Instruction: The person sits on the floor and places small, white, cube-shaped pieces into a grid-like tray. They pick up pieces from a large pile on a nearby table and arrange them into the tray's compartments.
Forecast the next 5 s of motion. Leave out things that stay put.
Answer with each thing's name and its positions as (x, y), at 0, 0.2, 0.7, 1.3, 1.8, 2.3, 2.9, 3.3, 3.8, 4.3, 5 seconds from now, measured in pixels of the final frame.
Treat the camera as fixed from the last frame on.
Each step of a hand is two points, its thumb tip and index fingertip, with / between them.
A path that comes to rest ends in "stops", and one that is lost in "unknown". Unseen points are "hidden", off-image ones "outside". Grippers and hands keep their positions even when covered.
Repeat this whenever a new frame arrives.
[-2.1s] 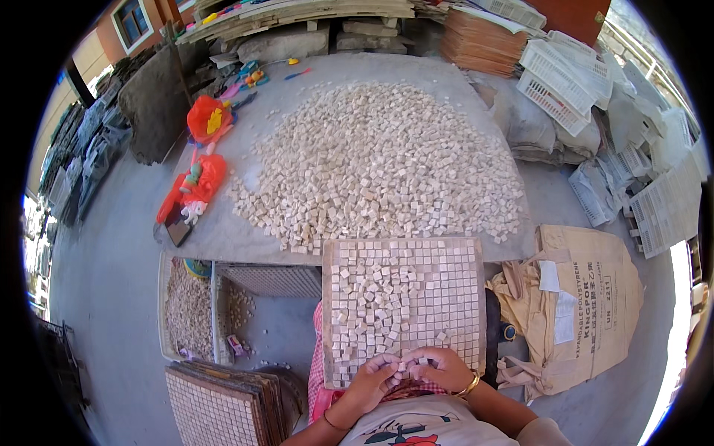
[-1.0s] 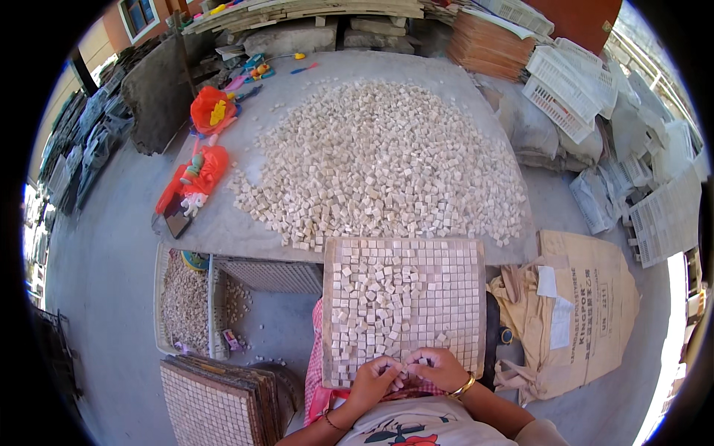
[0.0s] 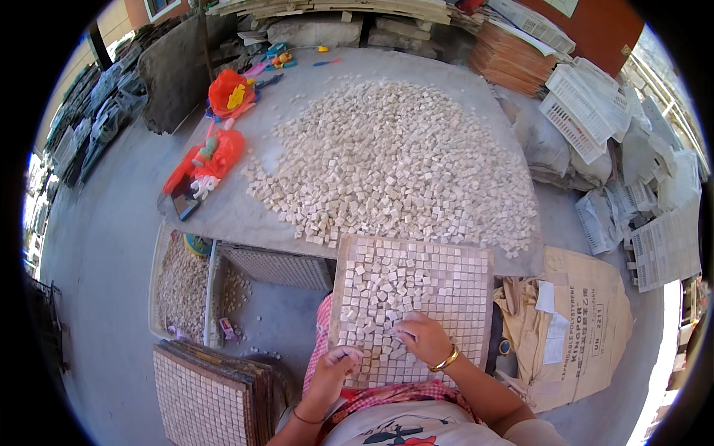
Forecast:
few small white stone cubes: (399, 331) (399, 336) (403, 335) (409, 358) (420, 354) (431, 358) (447, 347) stops
left hand: (355, 354)/(361, 356) (358, 364)/(363, 365) (369, 353)/(369, 347) (369, 360)/(372, 357) (366, 363)/(368, 357) (360, 365)/(364, 356) (379, 408)/(380, 406) (380, 407)/(379, 408) (380, 406)/(381, 405) stops
right hand: (399, 334)/(397, 330) (399, 337)/(397, 334) (400, 334)/(399, 331) (405, 362)/(407, 354) (411, 358)/(411, 352) (425, 364)/(422, 364) (412, 400)/(408, 399) (405, 388)/(410, 380) (399, 383)/(407, 374) (403, 377)/(413, 368) (412, 375)/(420, 368)

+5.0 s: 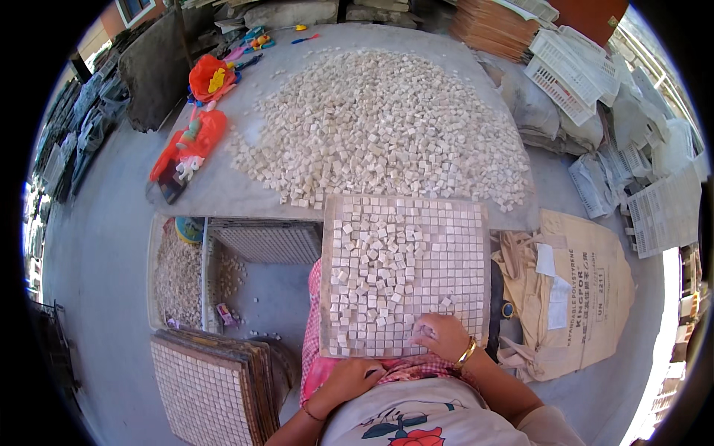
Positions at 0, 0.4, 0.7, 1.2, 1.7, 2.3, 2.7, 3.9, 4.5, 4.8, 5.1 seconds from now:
handful of small white stone cubes: hidden hidden hidden hidden hidden (388, 347) (375, 348) (357, 330) (382, 319) (381, 307) (380, 306)
left hand: (381, 373)/(381, 372) (381, 375)/(385, 369) (386, 380)/(401, 370) (381, 379)/(396, 370) (382, 376)/(397, 365) (326, 343)/(324, 338) (336, 350)/(334, 344) (338, 340)/(334, 335) (328, 331)/(326, 326) (336, 319)/(331, 314) (348, 314)/(337, 308)
right hand: (412, 341)/(420, 332) (432, 340)/(433, 335) (436, 372)/(428, 368) (448, 365)/(444, 361) (432, 356)/(436, 349) (379, 355)/(379, 348) (376, 350)/(376, 345) (352, 334)/(352, 325) (375, 316)/(371, 325) (362, 315)/(363, 316) (362, 310)/(363, 307)

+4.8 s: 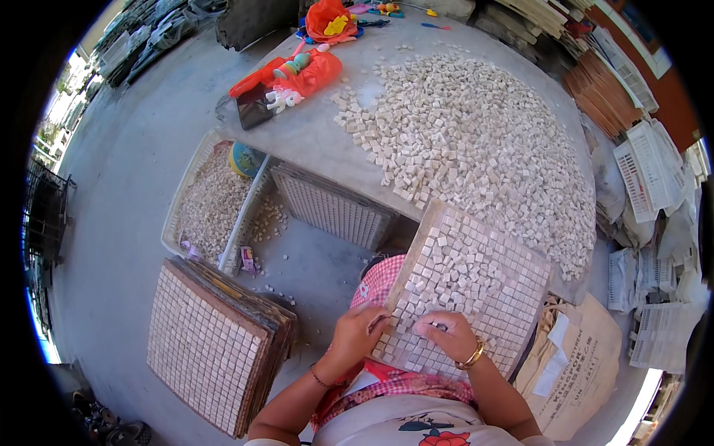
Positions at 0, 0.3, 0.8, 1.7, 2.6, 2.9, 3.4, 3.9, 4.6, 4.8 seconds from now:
handful of small white stone cubes: (438, 327) (438, 325) (413, 307) (445, 324) (451, 335) (453, 340) (418, 293) (435, 307) (446, 333) (471, 338)
left hand: (388, 322)/(386, 315) (400, 320)/(393, 310) (393, 315)/(393, 312) (397, 315)/(401, 310) (412, 291)/(420, 279) (395, 301)/(401, 289) (395, 296)/(398, 290) (394, 297)/(397, 292) (393, 304)/(395, 296) (405, 288)/(409, 276)
right hand: (419, 328)/(417, 328) (421, 323)/(420, 319) (413, 316)/(414, 308) (428, 332)/(425, 322) (413, 324)/(415, 321) (446, 343)/(435, 341) (416, 298)/(419, 291) (424, 310)/(423, 300) (439, 343)/(427, 330) (485, 337)/(460, 337)

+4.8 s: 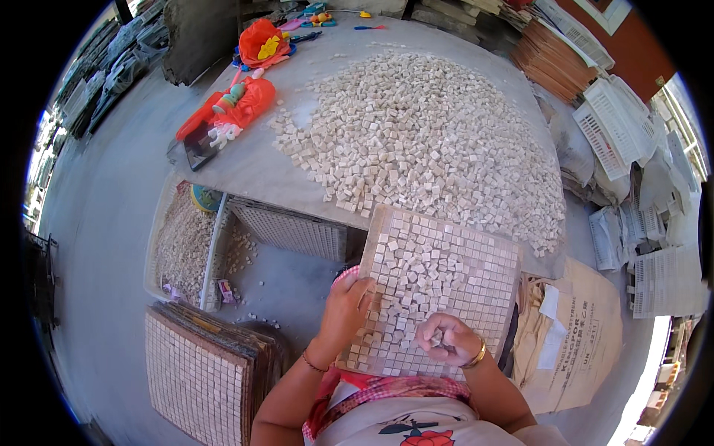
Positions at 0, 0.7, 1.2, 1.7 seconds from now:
handful of small white stone cubes: (438, 337) (449, 336) (400, 327) (415, 312)
left hand: (368, 296)/(369, 285) (371, 306)/(372, 300) (348, 300)/(349, 298) (363, 294)/(364, 284)
right hand: (451, 335)/(427, 338) (458, 328)/(437, 340) (388, 331)/(390, 322) (403, 316)/(403, 311)

